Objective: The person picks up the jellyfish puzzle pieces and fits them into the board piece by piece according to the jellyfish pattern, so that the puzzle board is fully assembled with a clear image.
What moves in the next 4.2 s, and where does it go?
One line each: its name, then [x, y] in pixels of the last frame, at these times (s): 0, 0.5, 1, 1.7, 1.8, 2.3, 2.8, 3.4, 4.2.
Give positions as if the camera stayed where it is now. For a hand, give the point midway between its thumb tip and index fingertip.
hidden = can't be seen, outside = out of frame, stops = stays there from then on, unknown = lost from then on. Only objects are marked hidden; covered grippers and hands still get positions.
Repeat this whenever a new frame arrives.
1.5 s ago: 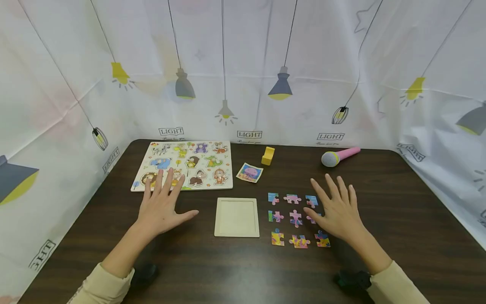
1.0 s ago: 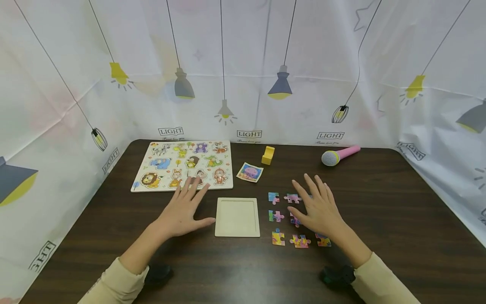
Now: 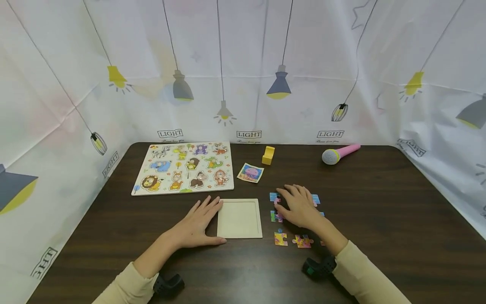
blue and pink corner jigsaw piece: [274, 198] [274, 198] [274, 198] [274, 195] [274, 195] [271, 196] [263, 199] [248, 206] [227, 207]
right hand: [283, 195] [282, 196] [283, 196] [283, 194] [283, 194] [282, 193] [275, 195] [260, 201] [240, 202]

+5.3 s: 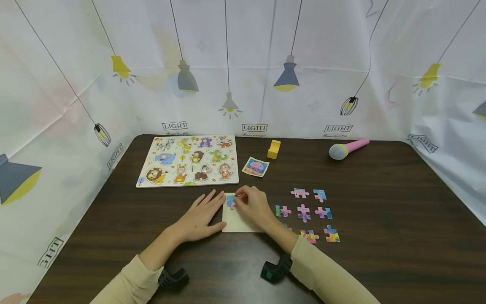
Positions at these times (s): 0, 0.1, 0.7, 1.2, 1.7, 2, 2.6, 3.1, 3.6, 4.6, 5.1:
right hand: [244, 196] [243, 196] [242, 202] [241, 201] [244, 198] [258, 194] [302, 185] [308, 189] [305, 192] [306, 192] [305, 188]

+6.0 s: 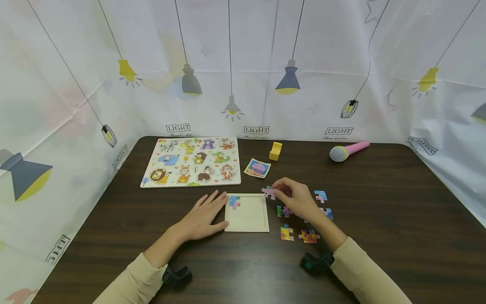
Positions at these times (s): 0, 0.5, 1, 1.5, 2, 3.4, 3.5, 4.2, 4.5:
pink edge jigsaw piece: [270, 193] [255, 194] [245, 201] stops
right hand: [281, 189] [266, 191] [258, 196] [257, 195] [256, 195] [257, 196] [258, 196] [289, 187] [304, 186]

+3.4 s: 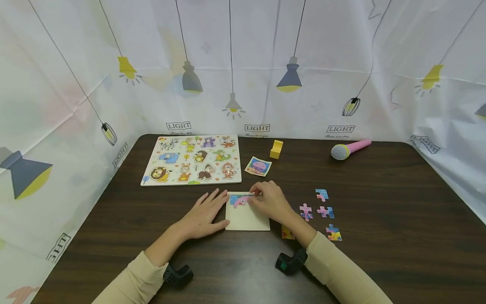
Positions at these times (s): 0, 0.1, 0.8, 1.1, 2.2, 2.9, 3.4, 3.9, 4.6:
blue corner jigsaw piece with pink tab: [322, 194] [322, 194] [322, 194] [322, 194] [322, 194] [321, 193] [322, 193] [321, 192] [303, 189]
right hand: [258, 195] [259, 194] [290, 186] [305, 185] [327, 190] [325, 191] [327, 191] [325, 189] [307, 186]

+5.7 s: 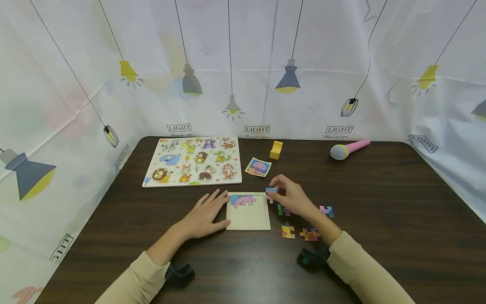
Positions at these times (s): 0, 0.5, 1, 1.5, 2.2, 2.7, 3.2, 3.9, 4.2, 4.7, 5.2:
blue corner jigsaw piece with pink tab: [272, 193] [261, 195] [258, 197] stops
right hand: [277, 189] [265, 193] [262, 195] [263, 196] [264, 197] [264, 197] [264, 196] [276, 197] [284, 200] [292, 205] [293, 209]

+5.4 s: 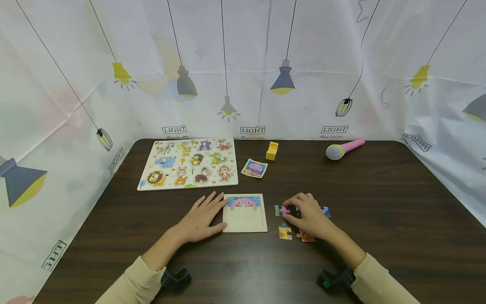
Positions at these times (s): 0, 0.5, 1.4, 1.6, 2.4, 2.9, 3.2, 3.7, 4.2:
green and pink edge jigsaw piece: [282, 210] [282, 210] [279, 208] [275, 207] [247, 209] [236, 210] stops
right hand: [290, 210] [290, 209] [286, 206] [283, 205] [257, 206] [245, 206] stops

